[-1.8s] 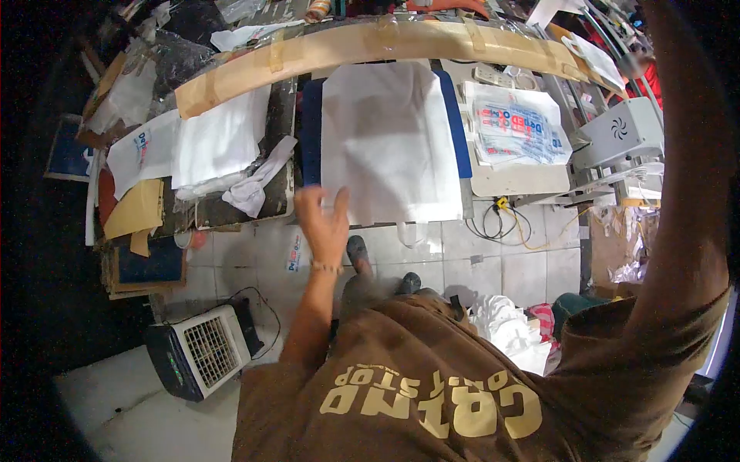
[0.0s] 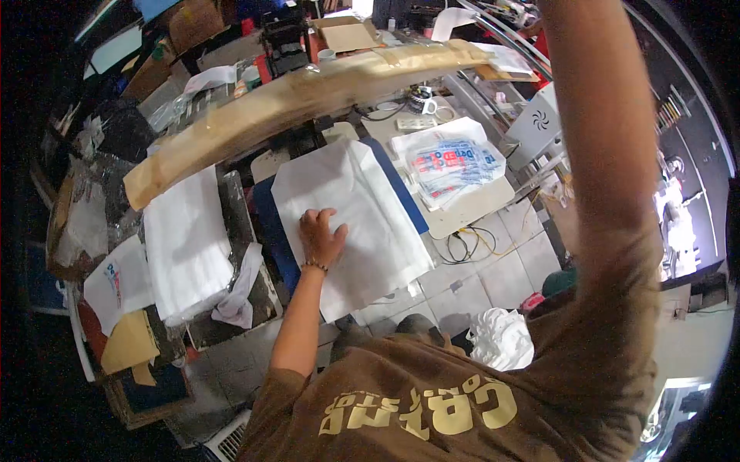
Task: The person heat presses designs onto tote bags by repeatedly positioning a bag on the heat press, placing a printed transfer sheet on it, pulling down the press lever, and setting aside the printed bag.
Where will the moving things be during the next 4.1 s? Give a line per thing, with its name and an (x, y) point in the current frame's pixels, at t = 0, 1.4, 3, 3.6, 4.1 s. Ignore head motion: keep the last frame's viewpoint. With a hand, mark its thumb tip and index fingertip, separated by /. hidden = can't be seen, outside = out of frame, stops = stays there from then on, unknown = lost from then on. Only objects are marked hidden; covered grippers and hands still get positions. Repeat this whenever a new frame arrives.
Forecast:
printed logo transfer sheet: hidden (441, 148) (346, 218) stops

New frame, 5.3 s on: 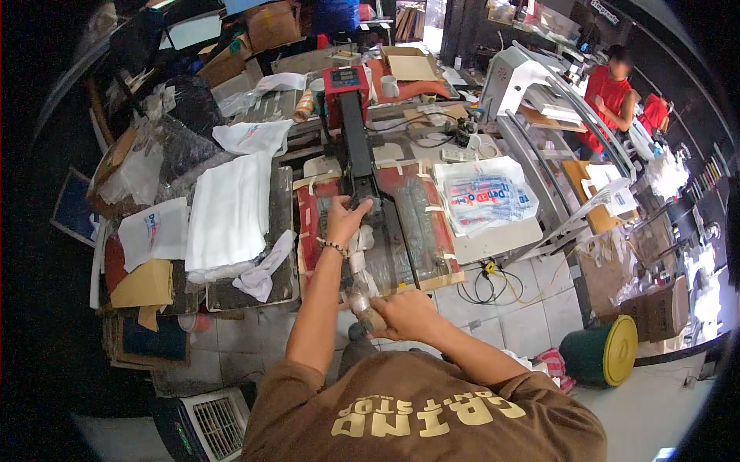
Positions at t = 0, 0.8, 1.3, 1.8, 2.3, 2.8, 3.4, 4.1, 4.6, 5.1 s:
heat press upper platen with lever: (376, 225) (373, 169) (372, 134) (377, 122) (367, 107) (334, 119) stops
white tote bag: (376, 229) (376, 229) (377, 226) (172, 225) (156, 256) stops
white tote bag: hidden hidden hidden hidden (224, 211) (229, 207) (376, 281) (368, 284) (371, 286) (366, 235)
printed logo transfer sheet: (374, 222) (374, 222) (378, 223) (175, 217) (152, 271) stops

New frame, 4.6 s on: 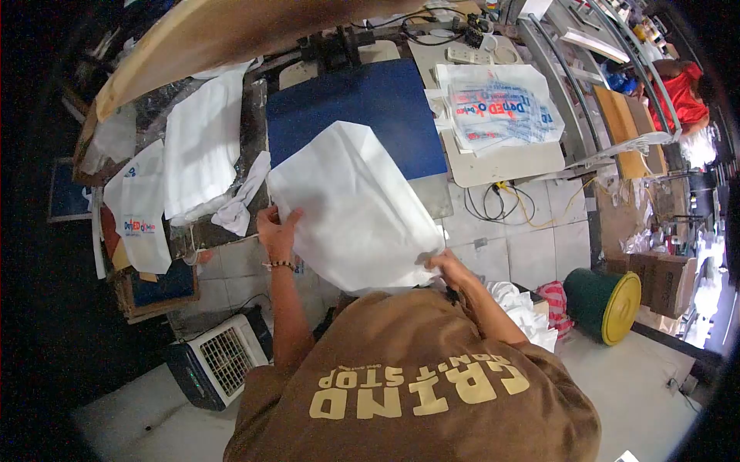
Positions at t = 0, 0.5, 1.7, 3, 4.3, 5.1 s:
heat press upper platen with lever: (243, 32) (243, 32) (243, 32) (243, 32) (369, 162) (361, 149)
white tote bag: (356, 210) (348, 150) (358, 151) stops
printed logo transfer sheet: hidden hidden (498, 112) (350, 147) hidden hidden
left hand: (302, 205)/(280, 207) (297, 111)/(265, 98) (380, 143)/(359, 115) (309, 153)/(304, 124) (397, 285)/(346, 284) (332, 118)/(308, 111)
right hand: (425, 258)/(418, 254) (418, 197)/(416, 207) (457, 121)/(470, 111) (373, 164)/(369, 143) (458, 235)/(463, 244) (379, 259)/(400, 252)

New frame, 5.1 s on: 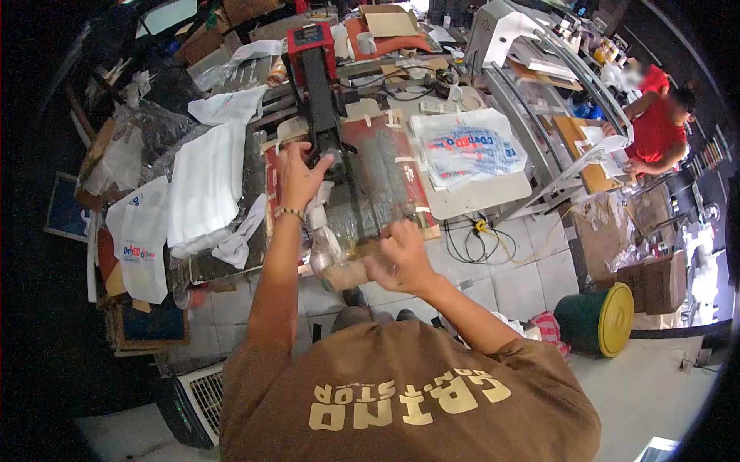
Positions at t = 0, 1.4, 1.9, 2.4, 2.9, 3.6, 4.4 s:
heat press upper platen with lever: (349, 185) hidden (290, 68) (288, 59) stops
white tote bag: (347, 193) (347, 193) (344, 188) (161, 181) (143, 227) stops
white tote bag: hidden hidden hidden hidden (206, 176) (225, 167) (403, 209)
printed logo transfer sheet: hidden (345, 184) (345, 184) (159, 182) (157, 230) stops

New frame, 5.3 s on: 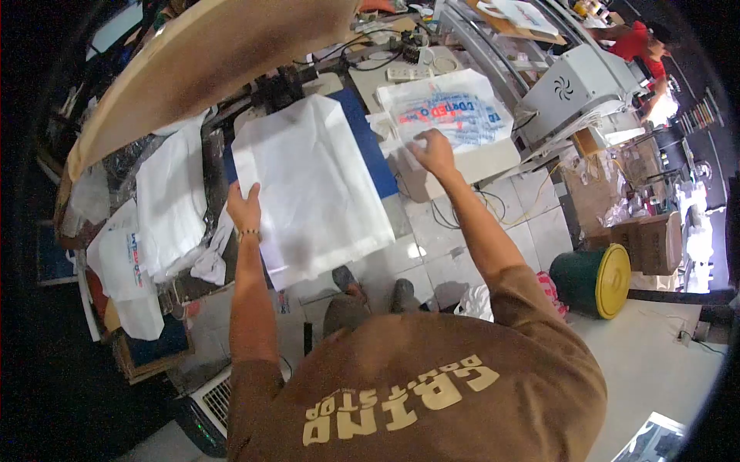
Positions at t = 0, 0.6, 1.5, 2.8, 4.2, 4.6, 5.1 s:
heat press upper platen with lever: (214, 58) (214, 58) (214, 58) (319, 182) (306, 180) (307, 186) (270, 141)
printed logo transfer sheet: (442, 113) (440, 111) (297, 174) hidden hidden hidden (303, 173)
left hand: (257, 182)/(242, 177) (257, 183)/(240, 173) (263, 182)/(251, 169) (337, 320)/(308, 320) (282, 160)/(264, 156) (271, 154)/(249, 148) unknown
right hand: (405, 146)/(417, 145) (404, 129)/(415, 123) (313, 212)/(312, 183) (375, 301)/(391, 298) (319, 315)/(313, 283) (308, 335)/(299, 302) unknown

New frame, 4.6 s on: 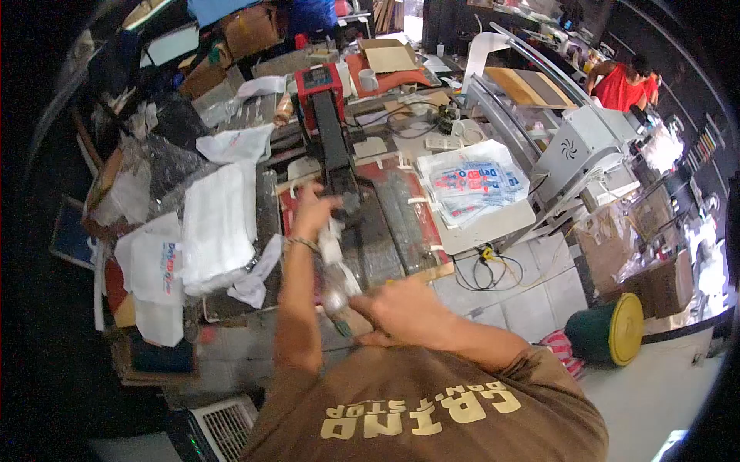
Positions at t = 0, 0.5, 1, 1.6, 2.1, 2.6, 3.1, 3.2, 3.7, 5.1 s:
heat press upper platen with lever: (362, 225) (347, 182) (325, 115) (311, 102) stops
white tote bag: (358, 232) (358, 232) (334, 239) (154, 227) (159, 258) stops
white tote bag: (220, 225) (220, 225) (220, 225) (220, 225) (220, 225) (220, 225) (220, 225) (220, 225) (220, 225) (316, 211)
printed logo transfer sheet: hidden (356, 217) (333, 224) (157, 223) (169, 268) stops

